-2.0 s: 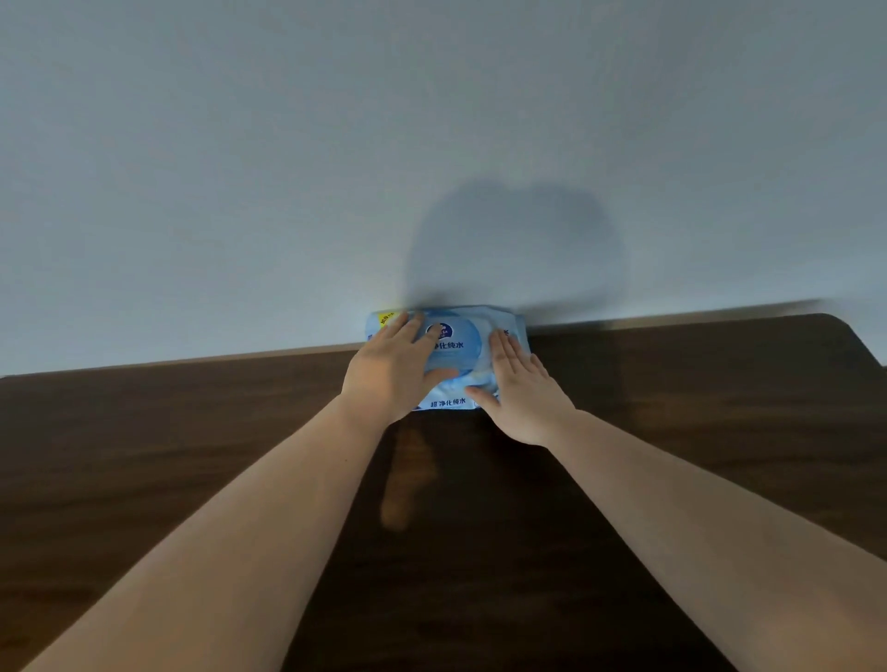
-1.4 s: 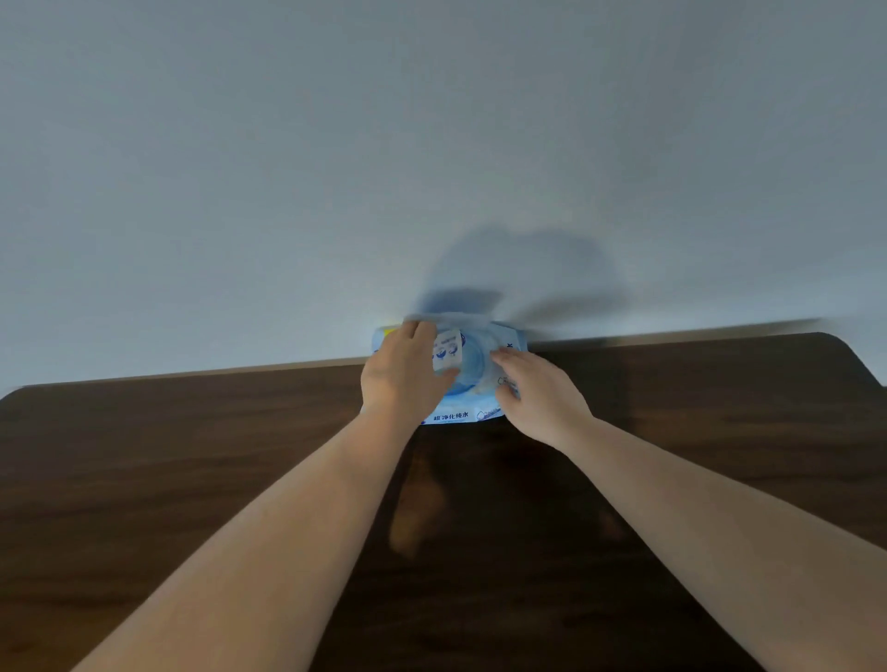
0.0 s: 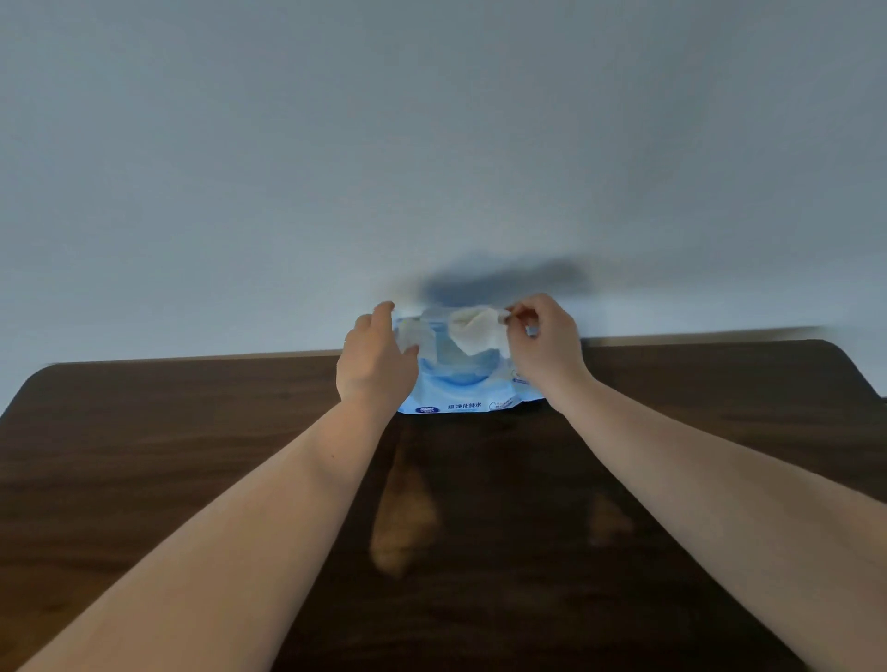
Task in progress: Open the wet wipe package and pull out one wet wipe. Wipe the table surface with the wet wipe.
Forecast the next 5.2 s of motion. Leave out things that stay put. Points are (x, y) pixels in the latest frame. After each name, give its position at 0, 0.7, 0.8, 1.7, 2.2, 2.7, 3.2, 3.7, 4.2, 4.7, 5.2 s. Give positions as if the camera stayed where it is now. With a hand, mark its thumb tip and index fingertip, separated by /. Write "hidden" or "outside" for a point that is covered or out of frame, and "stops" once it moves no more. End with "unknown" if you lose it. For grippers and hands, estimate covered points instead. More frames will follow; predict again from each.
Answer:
white wet wipe: (475, 330) (478, 368) (471, 374) (469, 473) (440, 490) (189, 514) (60, 525) (265, 479) (561, 455) (819, 473) (840, 482)
left hand: (412, 343)/(394, 309) (463, 354)/(461, 338) (450, 369)/(451, 337) (365, 442)/(345, 397) (324, 541)/(282, 482) (124, 654)/(14, 614) (120, 657)/(19, 609) (175, 634)/(117, 570) (487, 550)/(444, 474) (691, 547)/(637, 463) (691, 543)/(636, 461)
right hand: (513, 317)/(508, 316) (490, 345)/(499, 340) (491, 347)/(496, 334) (527, 453)/(523, 448) (436, 498)/(438, 450) (168, 537)/(183, 479) (27, 562)/(52, 495) (239, 505)/(265, 446) (535, 470)/(558, 423) (788, 480)/(819, 452) (802, 486)/(839, 463)

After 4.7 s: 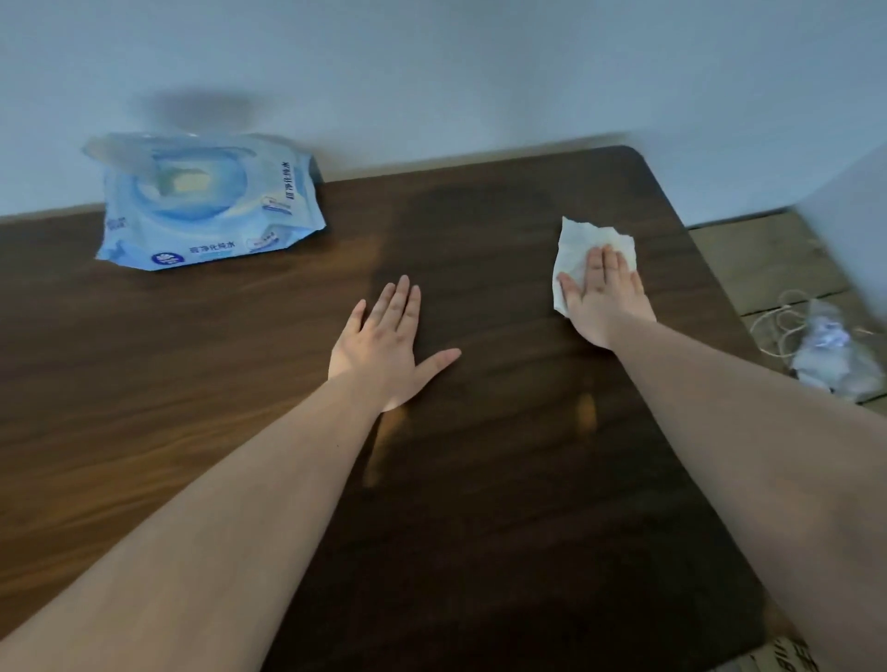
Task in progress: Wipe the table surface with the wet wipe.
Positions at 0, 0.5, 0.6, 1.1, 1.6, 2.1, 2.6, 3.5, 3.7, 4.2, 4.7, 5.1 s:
white wet wipe: (592, 265) (607, 269) (579, 269) (276, 303) outside outside outside (367, 290) (483, 273) (639, 280) (620, 337) (440, 377)
left hand: (456, 346)/(415, 280) (459, 343)/(415, 279) (448, 340)/(404, 277) (178, 400)/(111, 340) outside outside outside (274, 393)/(238, 332) (377, 364)/(343, 301) (477, 345)/(439, 289) (445, 370)/(413, 310) (243, 480)/(203, 411)
right hand: (562, 275)/(597, 246) (574, 278)/(612, 253) (548, 279)/(584, 251) (241, 325)/(270, 269) outside outside outside (338, 311)/(367, 262) (457, 288)/(487, 249) (609, 289)/(642, 261) (588, 349)/(625, 316) (408, 399)/(441, 345)

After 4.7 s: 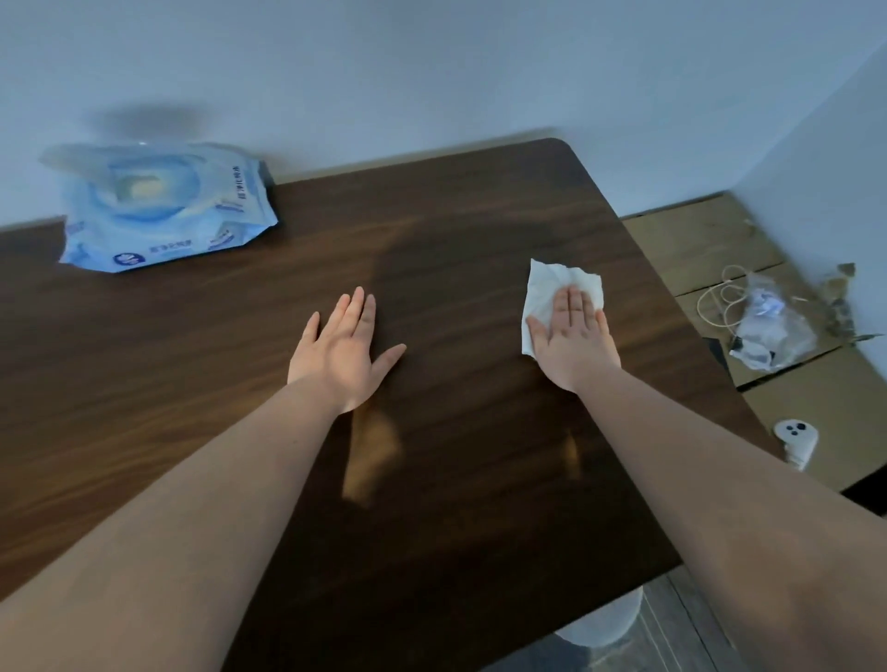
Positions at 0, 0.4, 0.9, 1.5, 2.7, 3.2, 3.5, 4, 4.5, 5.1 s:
white wet wipe: (561, 305) (398, 349) (53, 455) outside (280, 364) (556, 316) (590, 308) (507, 325) (191, 409) outside
left hand: (402, 341)/(371, 291) (219, 448)/(180, 391) outside outside (24, 537)/outside (419, 411)/(380, 345) (428, 413)/(384, 343) (347, 433)/(312, 366) outside outside
right hand: (533, 317)/(566, 286) (370, 370)/(398, 321) (18, 496)/(43, 420) outside (253, 391)/(278, 332) (531, 329)/(559, 294) (563, 316)/(593, 287) (481, 341)/(512, 303) (154, 442)/(188, 374) outside

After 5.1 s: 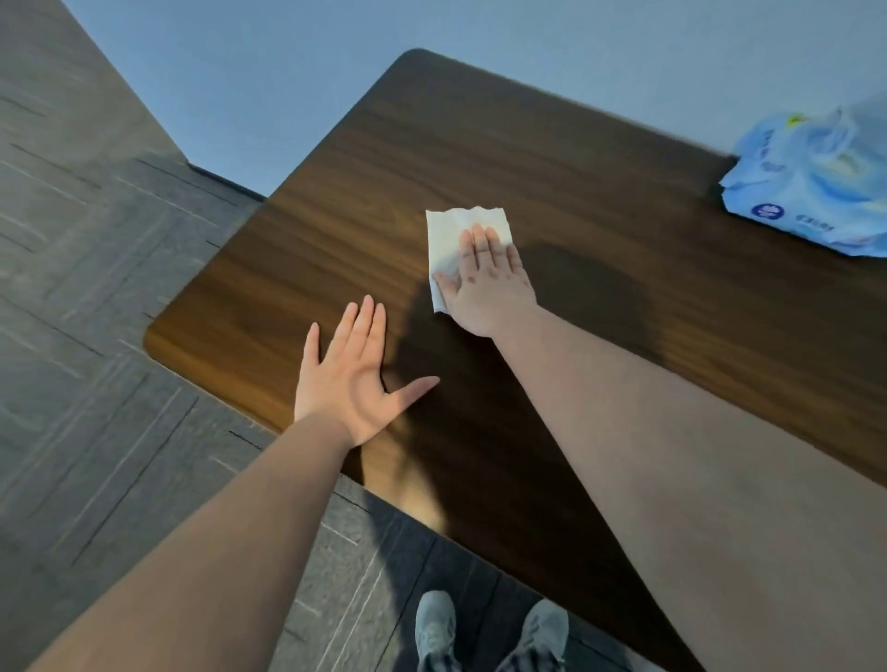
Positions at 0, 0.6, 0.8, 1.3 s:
white wet wipe: (468, 255) (384, 240) (408, 263) (638, 358)
left hand: (435, 367)/(379, 296) (434, 367)/(382, 295) (436, 373)/(383, 300) (574, 443)/(536, 345)
right hand: (441, 271)/(467, 229) (363, 258)/(382, 215) (384, 282)/(408, 237) (613, 374)/(646, 329)

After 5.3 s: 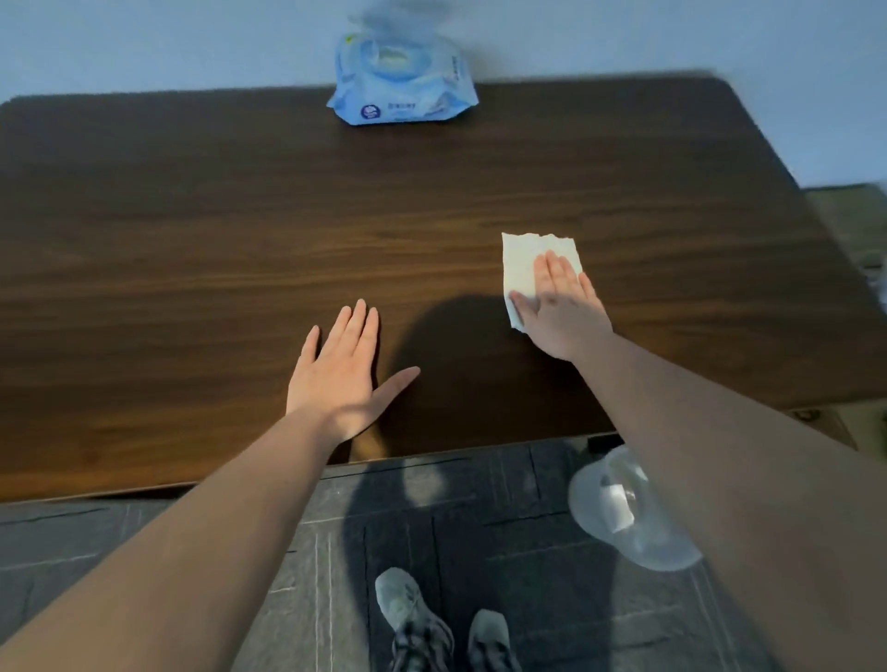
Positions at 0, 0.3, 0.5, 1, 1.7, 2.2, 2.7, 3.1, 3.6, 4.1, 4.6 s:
white wet wipe: (541, 277) (668, 280) (730, 285) (752, 295) (393, 313) (123, 352) (7, 378) (149, 381) (468, 339) (809, 365) outside
left hand: (418, 362)/(373, 302) (528, 352)/(490, 293) (534, 350)/(498, 294) (533, 349)/(496, 295) (300, 376)/(256, 324) (73, 457)/outside (55, 471)/outside (143, 462)/(55, 396) (414, 379)/(363, 300) (724, 383)/(693, 306) outside/(873, 329)
right hand: (510, 293)/(540, 254) (636, 287)/(670, 259) (698, 290)/(734, 267) (717, 302)/(758, 280) (358, 337)/(388, 284) (88, 387)/(113, 324) outside/(3, 354) (128, 422)/(146, 354) (444, 362)/(468, 309) (777, 368)/(818, 343) (885, 422)/outside

